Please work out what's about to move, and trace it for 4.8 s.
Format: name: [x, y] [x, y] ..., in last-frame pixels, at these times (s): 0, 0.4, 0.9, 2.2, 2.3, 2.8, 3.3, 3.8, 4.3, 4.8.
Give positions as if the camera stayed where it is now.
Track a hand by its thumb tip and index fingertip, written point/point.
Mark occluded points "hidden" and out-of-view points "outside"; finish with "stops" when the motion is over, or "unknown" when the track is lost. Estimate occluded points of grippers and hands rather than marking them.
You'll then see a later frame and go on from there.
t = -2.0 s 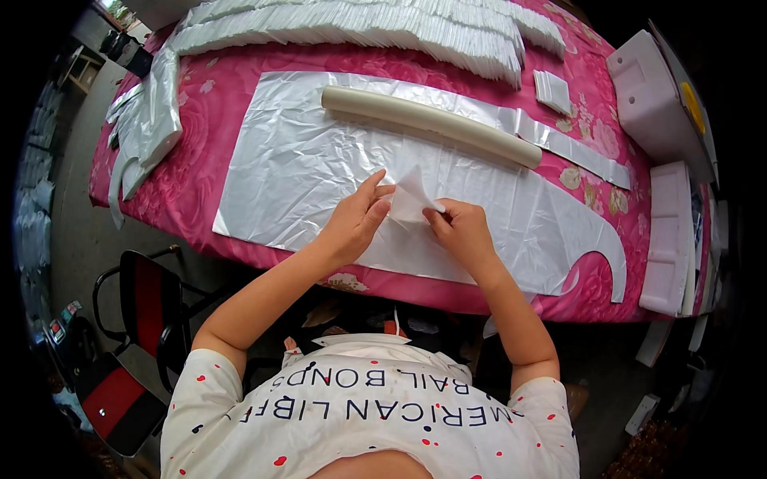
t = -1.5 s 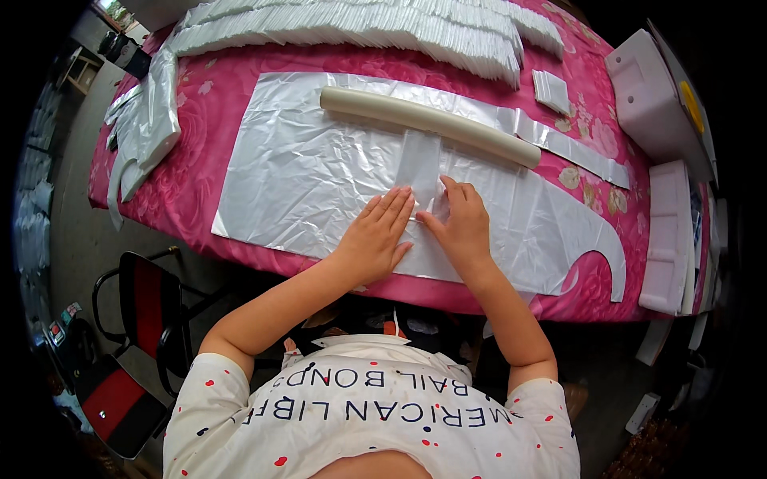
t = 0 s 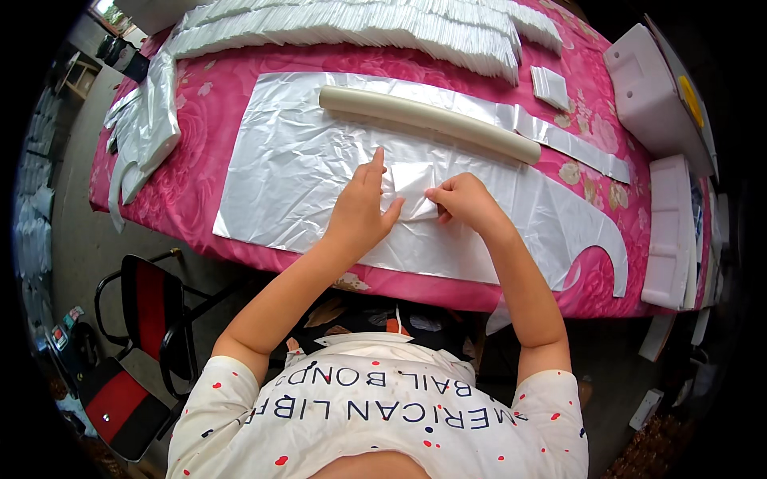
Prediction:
cream plastic tube: [431, 116] [431, 116] [431, 116] [431, 116] [431, 116] [431, 116] [431, 116] [431, 116] [434, 176] [471, 210]
small folded white plastic apron: [413, 192] [423, 198] [421, 198] [559, 93] [557, 105] [571, 112] stops
thin white plastic apron: [354, 162] [354, 162] [354, 162] [354, 162] [354, 162] [354, 162] [462, 197] [467, 195] [442, 179] [424, 173]
left hand: [400, 204]/[385, 157] [436, 231]/[416, 169] [440, 238]/[415, 167] [362, 296]/[369, 270] [363, 293]/[370, 267] [387, 284]/[401, 257] [376, 296]/[387, 270] [435, 168]/[455, 137] [420, 180]/[444, 166] [456, 236]/[472, 232]
right hand: [429, 193]/[436, 208] [431, 191]/[437, 210] [442, 219]/[458, 212] [564, 99]/[568, 99] [564, 110]/[576, 109] [485, 306]/[502, 281] [619, 250]/[620, 239] [476, 253]/[488, 217] [614, 272]/[627, 270] [606, 251]/[613, 241]

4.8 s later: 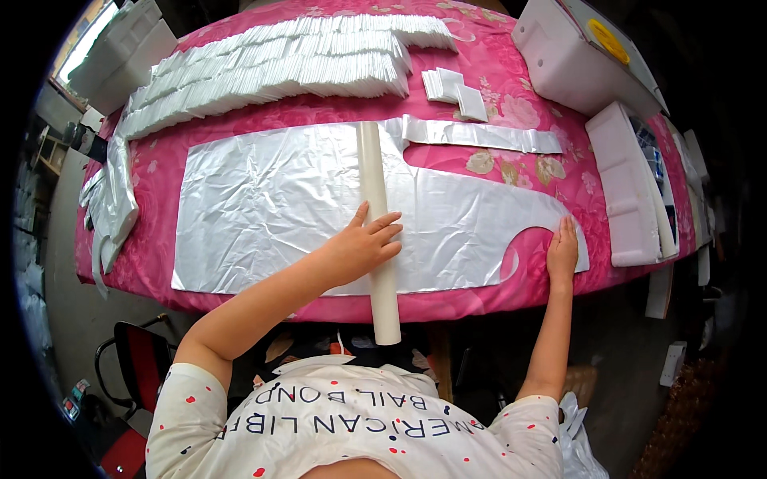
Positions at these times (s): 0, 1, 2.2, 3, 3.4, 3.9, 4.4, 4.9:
cream plastic tube: [378, 228] [379, 233] [383, 228] [383, 228] [383, 228] [385, 225] [368, 226] [239, 233]
thin white plastic apron: [348, 204] [324, 214] [320, 206] [316, 208] [308, 199] [281, 203] [330, 204] [225, 217]
left hand: [373, 255]/[387, 248] [253, 232]/[260, 236] [373, 253]/[371, 215] unknown
right hand: [556, 230]/[562, 217] [385, 314]/[402, 296] [380, 206]/[399, 235] [533, 78]/[523, 63] [222, 201]/[224, 179] [364, 249]/[359, 215] [358, 271]/[349, 229] [235, 280]/[224, 250]

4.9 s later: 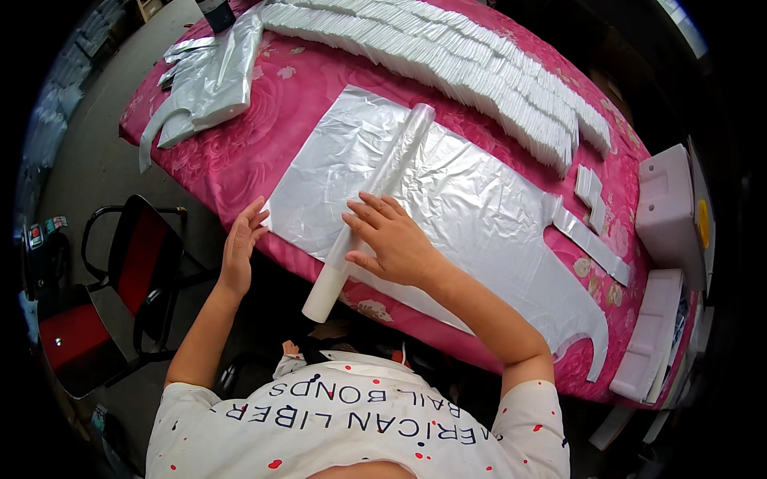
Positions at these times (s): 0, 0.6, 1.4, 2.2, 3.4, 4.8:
cream plastic tube: [369, 206] [326, 174] [427, 241] [384, 287] [386, 313] [562, 249]
thin white plastic apron: [378, 188] [333, 157] [456, 203] [425, 265] [500, 254] [464, 253]
left hand: [239, 220]/[260, 201] [304, 274]/[284, 234] [379, 329]/[414, 328] [354, 328]/[349, 328] [314, 318]/[332, 292] [410, 347]/[451, 307]
right hand: [349, 255]/[349, 216] [306, 169]/[349, 129] [439, 211]/[428, 186] [506, 201]/[501, 196] [574, 231]/[570, 231] [559, 282]/[576, 262]

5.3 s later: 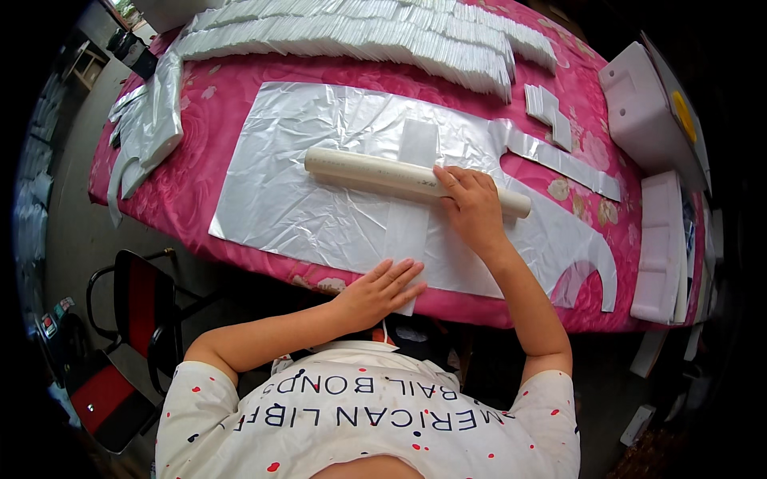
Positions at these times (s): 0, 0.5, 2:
cream plastic tube: [417, 180] [429, 129] [429, 129]
thin white plastic apron: [409, 218] [411, 216] [417, 186]
left hand: [395, 303]/[421, 281] [378, 307]/[407, 294] [409, 246]/[412, 206]
right hand: [447, 200]/[438, 170] [433, 255]/[404, 233] [425, 223]/[428, 189]

